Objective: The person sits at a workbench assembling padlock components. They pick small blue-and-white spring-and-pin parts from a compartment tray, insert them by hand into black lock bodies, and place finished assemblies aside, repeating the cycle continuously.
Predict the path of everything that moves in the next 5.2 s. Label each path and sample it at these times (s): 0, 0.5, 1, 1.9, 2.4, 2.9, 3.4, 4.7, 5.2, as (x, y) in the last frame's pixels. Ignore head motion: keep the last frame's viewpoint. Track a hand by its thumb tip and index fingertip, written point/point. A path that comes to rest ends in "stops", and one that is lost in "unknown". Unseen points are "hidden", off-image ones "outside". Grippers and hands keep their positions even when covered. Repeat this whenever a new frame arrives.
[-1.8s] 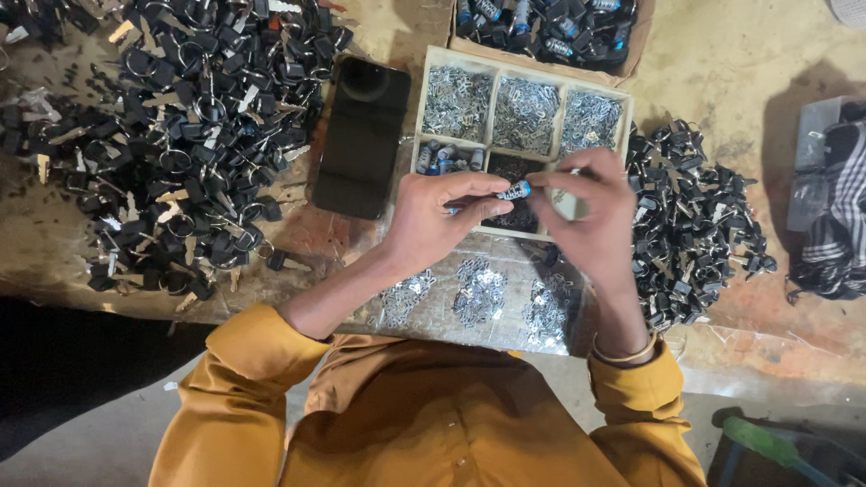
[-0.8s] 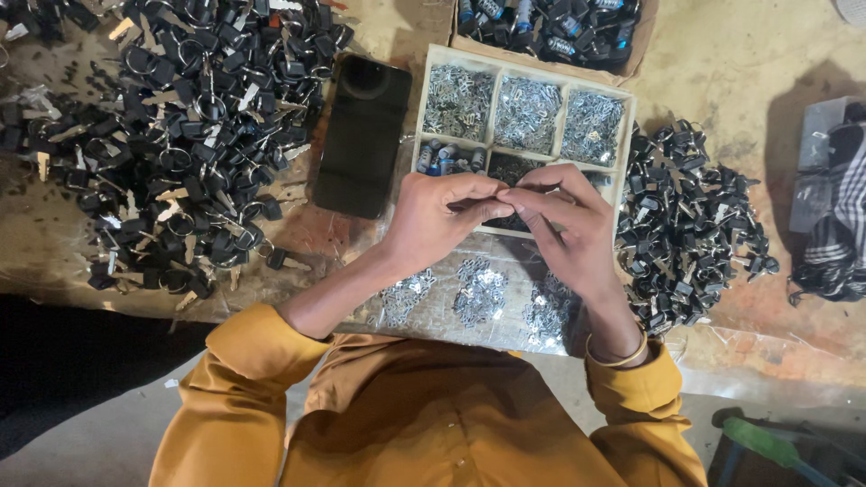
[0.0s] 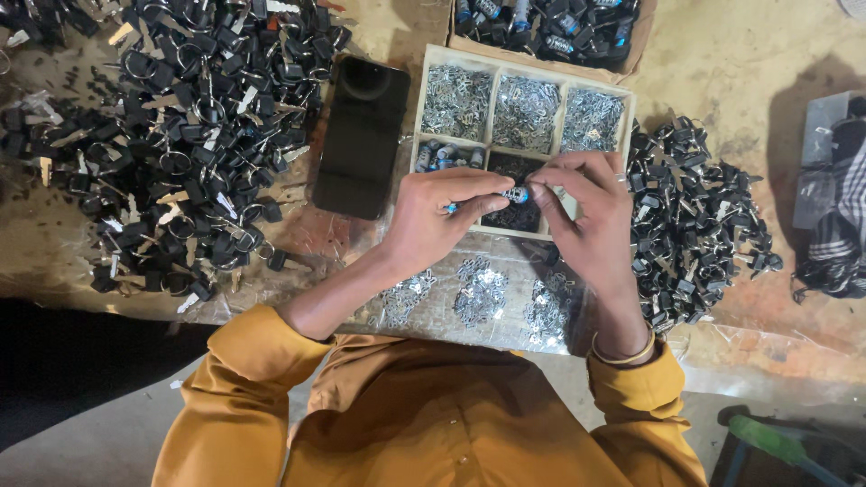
blue-tipped slotted lock cylinder: (514, 195) (518, 196) (513, 197) (510, 199) (509, 195) (512, 197) (513, 200) (508, 214) (468, 349)
left hand: (500, 203)/(508, 182) (501, 205)/(506, 184) (499, 207)/(500, 190) (495, 209)/(500, 194) (496, 206)/(499, 190) (495, 206)/(499, 189) (495, 208)/(499, 191) (490, 222)/(493, 207) (462, 357)/(462, 343)
right hand: (534, 188)/(537, 178) (541, 191)/(543, 179) (526, 203)/(527, 188) (525, 204)/(524, 193) (523, 201)/(518, 186) (527, 204)/(530, 192) (530, 202)/(531, 189) (553, 275)/(561, 267) (543, 335)/(553, 326)

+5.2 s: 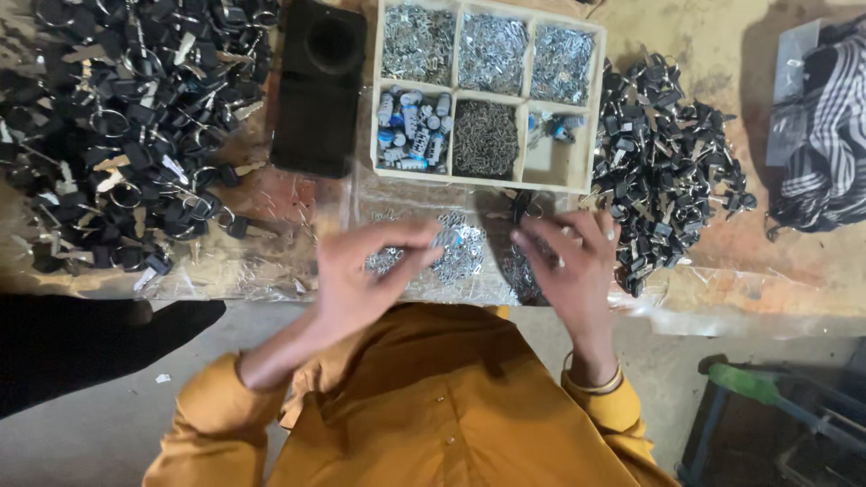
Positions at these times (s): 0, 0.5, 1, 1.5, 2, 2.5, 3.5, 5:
blue-tipped slotted lock cylinder: (436, 241) (434, 301) (444, 302) (445, 307) (439, 303) (440, 306) (437, 311) (417, 330)
left hand: (430, 251)/(429, 234) (425, 310)/(422, 294) (435, 315)/(432, 297) (431, 318)/(435, 304) (428, 312)/(431, 295) (430, 316)/(433, 298) (427, 318)/(429, 304) (410, 341)/(409, 326)
right hand: (517, 236)/(527, 225) (482, 305)/(497, 279) (471, 313)/(468, 302) (455, 321)/(457, 310) (486, 313)/(489, 311) (461, 314)/(466, 307) (477, 316)/(501, 283) (426, 341)/(428, 337)

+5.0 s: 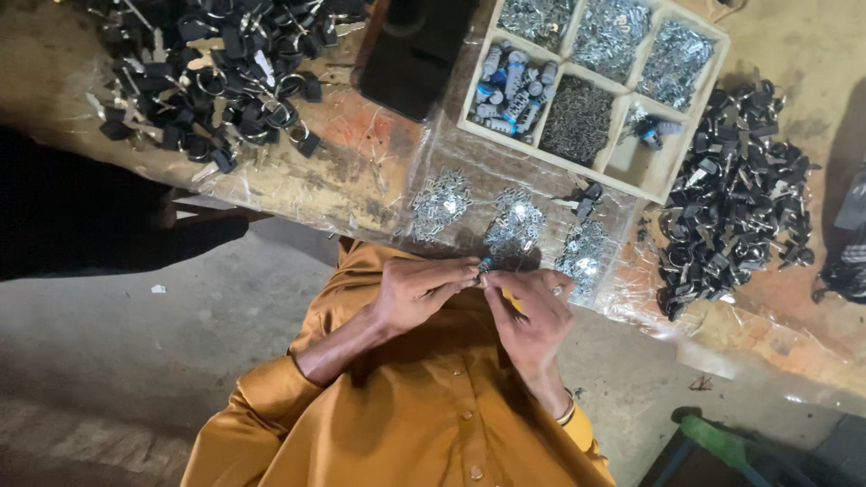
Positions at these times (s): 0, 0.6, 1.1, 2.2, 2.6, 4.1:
blue-tipped slotted lock cylinder: (483, 268) (411, 257) (434, 269) (435, 273) (432, 280) (445, 278)
left hand: (473, 277)/(479, 261) (404, 266)/(404, 249) (428, 276)/(430, 256) (426, 283)/(429, 264) (419, 287)/(425, 272) (431, 290)/(434, 273)
right hand: (487, 283)/(495, 276) (440, 278)/(452, 251) (453, 281)/(452, 272) (451, 288)/(460, 281) (435, 293)/(453, 275) (492, 289)/(489, 277)

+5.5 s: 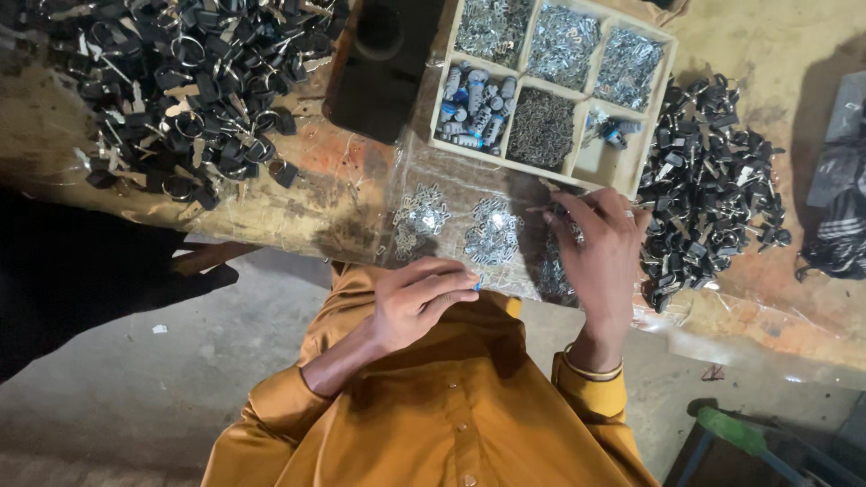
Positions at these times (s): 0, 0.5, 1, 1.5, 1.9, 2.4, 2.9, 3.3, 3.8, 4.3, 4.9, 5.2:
blue-tipped slotted lock cylinder: hidden hidden hidden hidden hidden hidden hidden (612, 119) (529, 110) (529, 76) (539, 64) (531, 69)
black-headed keys on a ring: (559, 207) (532, 276) (514, 297) hidden hidden hidden hidden hidden hidden hidden hidden hidden
black-headed keys on a ring: hidden hidden hidden hidden hidden (707, 221) (642, 223) (546, 201) (542, 188) stops
left hand: (471, 294)/(471, 277) (471, 281)/(474, 266) (478, 306)/(471, 286) (472, 305)/(463, 287) (481, 280)/(480, 264) (583, 162)/(597, 154) (625, 143)/(632, 138) (606, 118)/(636, 110) (520, 126)/(529, 102) (518, 91)/(526, 64) (529, 80)/(533, 53) (525, 86)/(527, 61)
right hand: (552, 218)/(562, 199) (537, 275)/(541, 260) (501, 307)/(500, 290) (681, 21)/(676, 13) (660, 197)/(670, 167) (748, 204)/(752, 187) (677, 219)/(696, 198) (577, 212)/(581, 198) (549, 137)/(556, 125) (557, 84)/(564, 81) (559, 63)/(562, 49) (553, 75)/(553, 54)

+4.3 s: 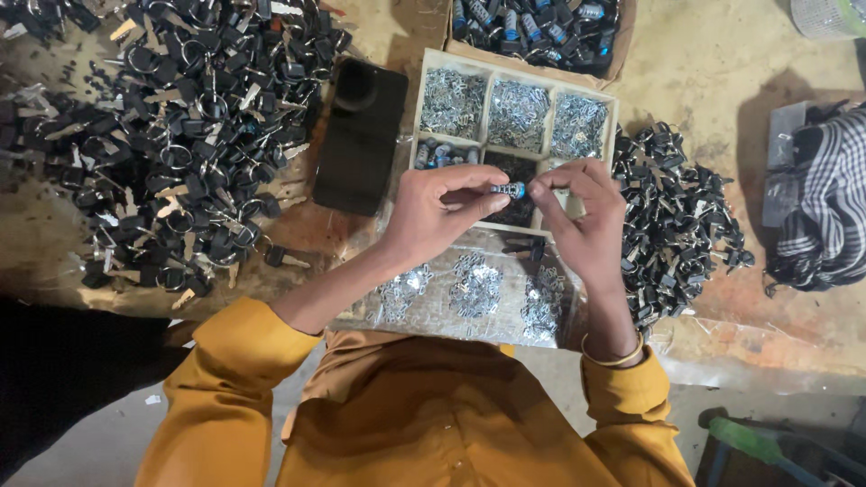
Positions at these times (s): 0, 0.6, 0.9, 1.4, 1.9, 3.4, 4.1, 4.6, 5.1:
right hand: (534, 189)/(540, 187) (534, 175)/(535, 164) (530, 184)/(528, 171) (530, 187)/(524, 174) (528, 185)/(526, 173) (529, 190)/(529, 170) (533, 186)/(535, 177) (533, 184)/(543, 177) (523, 198)/(519, 187)

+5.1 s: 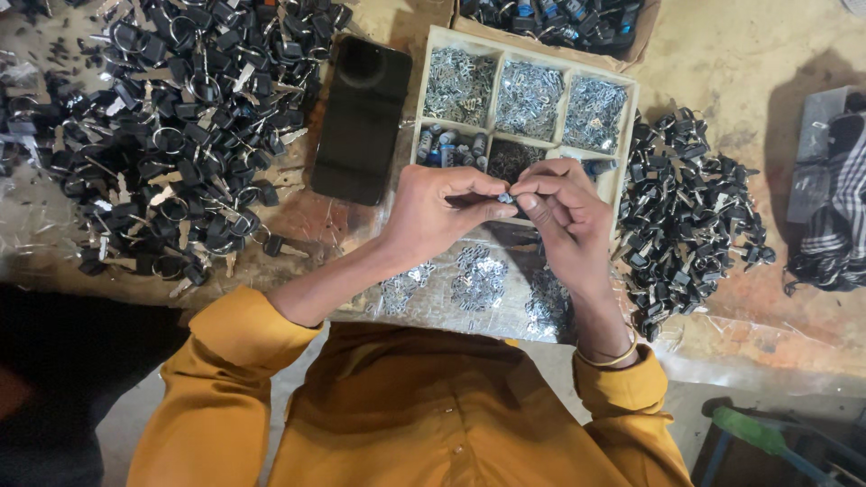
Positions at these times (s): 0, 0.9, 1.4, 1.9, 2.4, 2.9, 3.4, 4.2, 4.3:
right hand: (521, 201)/(517, 190) (525, 200)/(528, 191) (521, 197)/(523, 189) (528, 196)/(529, 186) (533, 190)/(536, 181) (524, 195)/(526, 185) (531, 193)/(529, 182) (532, 199)/(533, 192) (570, 184)/(571, 179)

